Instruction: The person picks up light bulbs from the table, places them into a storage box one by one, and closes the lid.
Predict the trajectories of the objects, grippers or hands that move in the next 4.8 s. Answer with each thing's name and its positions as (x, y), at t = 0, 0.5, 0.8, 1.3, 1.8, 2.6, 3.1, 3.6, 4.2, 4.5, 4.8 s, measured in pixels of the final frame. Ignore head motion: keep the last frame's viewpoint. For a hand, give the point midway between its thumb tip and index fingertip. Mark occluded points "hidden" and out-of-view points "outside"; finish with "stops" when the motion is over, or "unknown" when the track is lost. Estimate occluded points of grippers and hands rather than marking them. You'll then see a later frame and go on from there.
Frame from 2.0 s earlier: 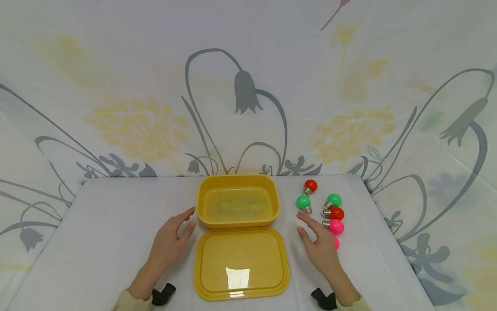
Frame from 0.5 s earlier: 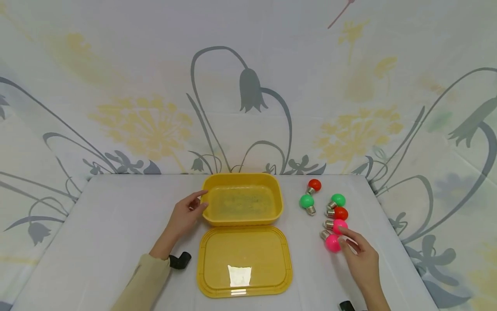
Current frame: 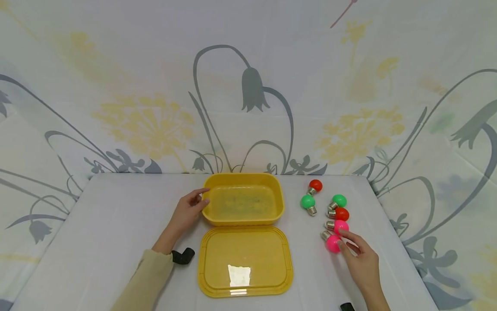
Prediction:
pink light bulb: (332, 242) (333, 242) (333, 242) (332, 242) (332, 241) (331, 242) (327, 239) (324, 236) (320, 234) (320, 232) (318, 228)
right hand: (340, 235) (338, 237) (336, 238) (335, 240) (336, 241) (334, 241) (329, 238) (325, 235) (322, 233) (322, 231) (319, 228)

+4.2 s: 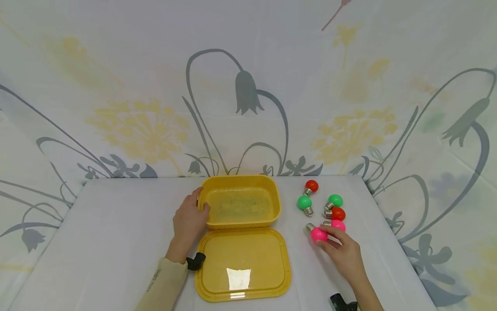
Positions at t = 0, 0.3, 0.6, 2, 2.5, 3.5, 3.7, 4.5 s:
pink light bulb: (317, 234) (317, 233) (315, 228) (293, 203) (280, 193) (258, 181) (255, 180) (242, 182)
right hand: (319, 233) (319, 232) (316, 229) (295, 204) (283, 193) (261, 182) (258, 180) (246, 181)

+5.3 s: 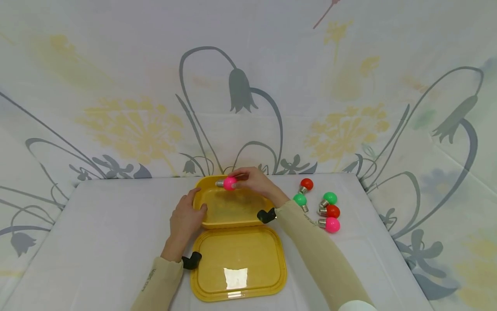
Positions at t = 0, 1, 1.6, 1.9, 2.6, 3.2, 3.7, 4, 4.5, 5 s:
pink light bulb: (228, 183) (221, 186) (222, 194) (222, 195) (223, 196) (222, 196) stops
right hand: (232, 181) (227, 183) (227, 189) (228, 191) (228, 192) (228, 190) (228, 186) (228, 183) (230, 177) (234, 175)

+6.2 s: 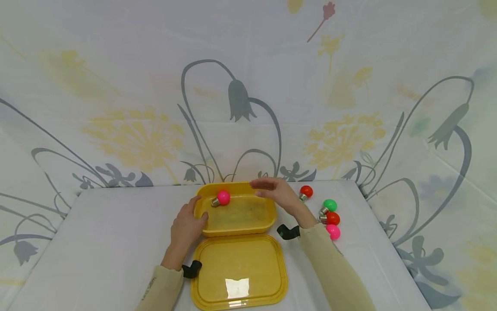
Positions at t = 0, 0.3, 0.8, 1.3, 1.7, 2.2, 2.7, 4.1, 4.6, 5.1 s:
right hand: (255, 188) (267, 192) (289, 197) (309, 204) (327, 209) (341, 220) (340, 225) (333, 231) stops

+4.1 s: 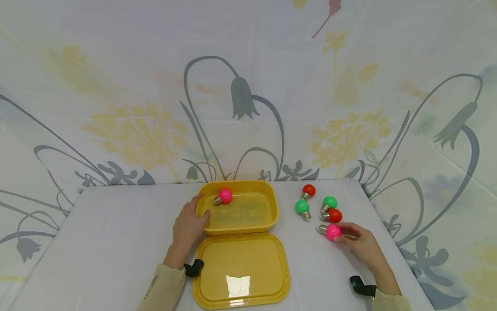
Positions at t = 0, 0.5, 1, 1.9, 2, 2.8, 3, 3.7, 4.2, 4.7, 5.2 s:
pink light bulb: (331, 232) (332, 232) (331, 232) (324, 231) (323, 231) (310, 231) (307, 230) (295, 226) (291, 222) (291, 220) (284, 215)
right hand: (336, 231) (336, 231) (335, 229) (327, 228) (325, 228) (314, 229) (311, 228) (300, 224) (295, 220) (294, 218) (289, 212)

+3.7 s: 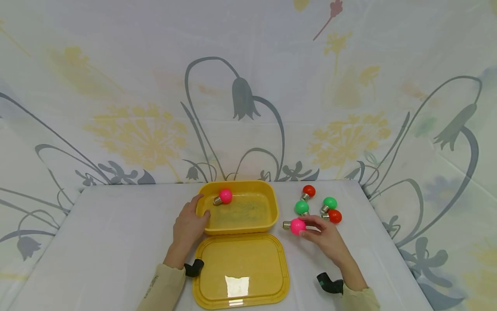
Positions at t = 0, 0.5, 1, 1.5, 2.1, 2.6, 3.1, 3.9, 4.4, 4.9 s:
pink light bulb: (295, 226) (291, 222) (290, 220) (284, 215) (278, 209) (270, 206) (268, 202) (259, 196) (254, 194) (250, 193)
right hand: (299, 224) (295, 220) (294, 218) (289, 212) (282, 207) (275, 203) (272, 200) (262, 194) (259, 191) (254, 190)

